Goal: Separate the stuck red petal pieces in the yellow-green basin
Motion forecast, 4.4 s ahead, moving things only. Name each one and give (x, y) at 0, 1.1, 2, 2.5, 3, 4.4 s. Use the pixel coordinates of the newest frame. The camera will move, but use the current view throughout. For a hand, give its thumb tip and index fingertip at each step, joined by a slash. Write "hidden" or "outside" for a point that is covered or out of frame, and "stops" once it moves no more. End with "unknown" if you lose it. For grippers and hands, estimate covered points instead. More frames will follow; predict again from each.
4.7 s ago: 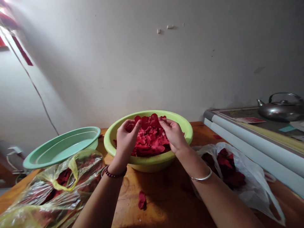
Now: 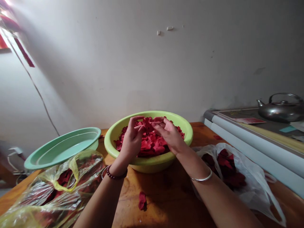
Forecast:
stack of red fabric petals: (148, 124) (138, 120) (148, 123) (155, 121) (161, 118) (155, 124)
left hand: (145, 126)/(144, 120) (140, 122)/(130, 118) (149, 126)/(142, 124) (144, 141)/(148, 134) (147, 130)/(149, 134) (137, 120)/(133, 124)
right hand: (150, 125)/(154, 120) (158, 121)/(164, 118) (151, 125)/(157, 120) (156, 122)/(170, 125) (161, 118)/(170, 122) (155, 124)/(154, 124)

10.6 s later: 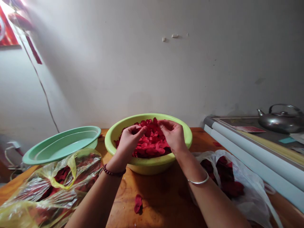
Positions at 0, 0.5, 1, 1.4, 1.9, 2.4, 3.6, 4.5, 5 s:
clump of dark red fabric petals: (153, 125) (148, 130) (150, 127) (150, 127) (151, 129) (153, 130) (150, 124) (158, 126) (146, 131)
left hand: (151, 125)/(143, 134) (152, 127)/(145, 132) (149, 131)/(149, 120) (151, 134)/(151, 125) (152, 131)/(149, 135) (156, 134)/(150, 134) (145, 125)/(131, 130) (151, 129)/(143, 123) (151, 131)/(146, 122)
right hand: (156, 122)/(157, 122) (153, 126)/(155, 116) (154, 125)/(154, 120) (153, 125)/(153, 125) (151, 129)/(162, 127) (152, 129)/(166, 129) (154, 124)/(163, 124) (157, 124)/(159, 119) (148, 134)/(145, 128)

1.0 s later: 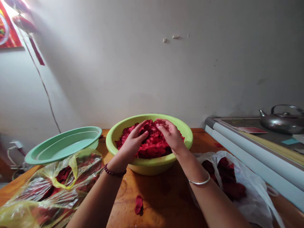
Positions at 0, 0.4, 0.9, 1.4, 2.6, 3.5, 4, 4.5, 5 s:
clump of dark red fabric petals: (151, 127) (151, 128) (152, 129) (154, 130) (150, 125) (159, 127) (147, 131) (144, 137) (144, 135)
left hand: (150, 132)/(150, 120) (152, 135)/(152, 125) (153, 131)/(150, 136) (157, 134)/(151, 135) (146, 125)/(132, 130) (152, 130)/(144, 124) (152, 132)/(147, 123) (143, 140)/(146, 138) (139, 145)/(143, 141)
right hand: (155, 125)/(155, 121) (154, 126)/(154, 126) (152, 130)/(163, 128) (153, 130)/(167, 129) (155, 125)/(164, 125) (158, 125)/(160, 120) (149, 135)/(146, 128) (149, 140)/(144, 139) (152, 134)/(148, 133)

